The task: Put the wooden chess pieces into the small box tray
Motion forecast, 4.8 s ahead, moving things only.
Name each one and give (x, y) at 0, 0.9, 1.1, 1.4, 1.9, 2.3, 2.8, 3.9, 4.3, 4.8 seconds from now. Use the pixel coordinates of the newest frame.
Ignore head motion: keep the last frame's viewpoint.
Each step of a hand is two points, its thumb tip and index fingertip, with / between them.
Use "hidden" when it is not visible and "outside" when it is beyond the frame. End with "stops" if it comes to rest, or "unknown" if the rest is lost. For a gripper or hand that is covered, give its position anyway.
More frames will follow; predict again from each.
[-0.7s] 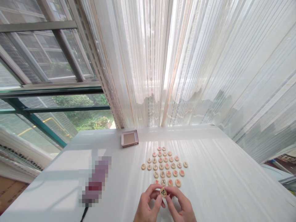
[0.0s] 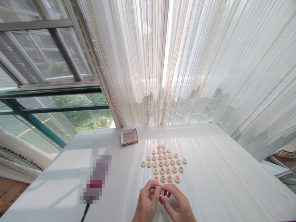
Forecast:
round wooden chess piece with black character: (161, 192) (163, 190) (163, 192) (154, 185) (148, 177) (150, 173) stops
left hand: (161, 186)/(162, 189) (167, 194)/(167, 187) (166, 195)/(166, 189) (155, 189)/(154, 182) (147, 179)/(149, 176) (148, 176)/(151, 172) (148, 176)/(151, 172) (155, 190)/(162, 185) (161, 194)/(168, 189) (162, 195)/(168, 187)
right hand: (163, 196)/(161, 189) (165, 187)/(166, 191) (164, 187)/(164, 192) (172, 186)/(168, 184) (194, 178)/(192, 176) (193, 178)/(190, 177) (192, 178)/(189, 174) (185, 188)/(177, 178) (180, 195)/(172, 187) (177, 193)/(169, 182)

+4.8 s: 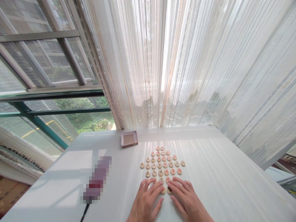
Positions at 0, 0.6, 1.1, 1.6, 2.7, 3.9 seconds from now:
white box tray with brown bottom: (129, 139) (129, 139) (129, 139) (129, 139) (129, 139) (155, 147)
shallow dark-edged box lid: (129, 144) (129, 144) (129, 144) (129, 144) (129, 144) (158, 148)
left hand: (160, 197)/(166, 188) (161, 196)/(166, 189) (160, 197)/(166, 189) (159, 197)/(166, 190) (137, 186)/(140, 182) (148, 160)/(152, 158)
right hand: (175, 195)/(167, 184) (177, 197)/(169, 191) (177, 197)/(169, 192) (178, 196)/(170, 191) (190, 184)/(187, 182) (187, 166)/(181, 159)

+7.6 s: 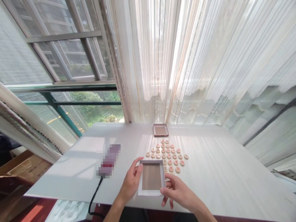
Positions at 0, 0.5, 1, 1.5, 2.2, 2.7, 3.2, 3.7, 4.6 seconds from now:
round wooden chess piece with black character: (175, 157) (175, 157) (175, 157) (175, 157) (175, 157) (174, 157) (174, 156) (167, 167) (158, 180)
white box tray with brown bottom: (151, 177) (144, 184) (148, 189) (148, 189) (148, 185) stops
left hand: (144, 164)/(145, 157) (135, 172)/(134, 166) (137, 177)/(137, 171) (139, 207)/(139, 171) (140, 183)/(139, 169) (139, 181)/(138, 170) (138, 179)/(139, 171) (138, 174)/(140, 172) (157, 180)/(159, 174)
right hand: (160, 184)/(158, 175) (151, 193)/(157, 198) (156, 195)/(164, 206) (182, 179)/(183, 188) (180, 157)/(178, 157) (175, 154)/(176, 158) (176, 154)/(177, 156) (168, 167)/(169, 167) (160, 183)/(158, 175)

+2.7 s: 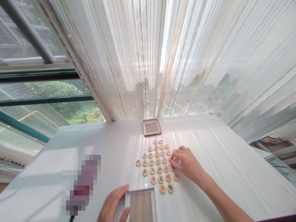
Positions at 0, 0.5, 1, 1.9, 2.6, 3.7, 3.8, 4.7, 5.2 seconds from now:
round wooden chess piece with black character: (170, 160) (170, 160) (164, 181) (154, 203) (155, 202) (156, 199) (155, 202) (149, 206) (125, 199)
white box tray with brown bottom: (141, 207) (141, 209) (141, 216) (141, 216) (141, 216) (142, 214) (141, 215) (141, 218) (141, 218)
left hand: (128, 206)/(127, 189) (127, 205)/(128, 189) (126, 202)/(129, 196) (153, 209)/(155, 196) (127, 203)/(130, 193) (127, 206)/(128, 192) (127, 206)/(128, 192) (150, 206)/(151, 202) (124, 201)/(125, 198)
right hand: (172, 159)/(174, 164) (173, 159)/(174, 162) (166, 185)/(168, 186) (158, 209)/(154, 201) (157, 206)/(154, 198) (157, 206)/(155, 195) (156, 207)/(154, 196) (156, 213)/(149, 203) (157, 208)/(151, 207)

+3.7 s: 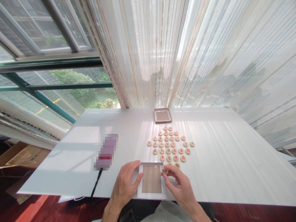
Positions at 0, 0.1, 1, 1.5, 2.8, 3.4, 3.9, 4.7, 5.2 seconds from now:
round wooden chess piece with black character: (165, 171) (163, 173) (159, 174) (139, 167) (145, 169) (144, 170) (144, 168) stops
left hand: (140, 172)/(141, 163) (140, 173)/(141, 163) (159, 174)/(160, 172) (138, 168)/(139, 166) (137, 169)/(141, 161) stops
right hand: (165, 175)/(164, 168) (164, 176)/(163, 168) (164, 179)/(159, 171) (165, 177)/(160, 175) (153, 175)/(147, 174) (145, 171)/(144, 173) (147, 171)/(144, 172) (146, 166)/(145, 172) (146, 170)/(144, 172)

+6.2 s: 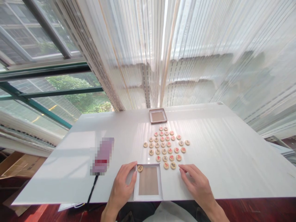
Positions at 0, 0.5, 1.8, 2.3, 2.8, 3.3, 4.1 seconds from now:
left hand: (134, 172)/(137, 164) (134, 171)/(137, 163) (145, 153)/(149, 149) (144, 148)/(147, 143) (145, 147)/(147, 143) (154, 155)/(158, 152) (165, 159)/(166, 161)

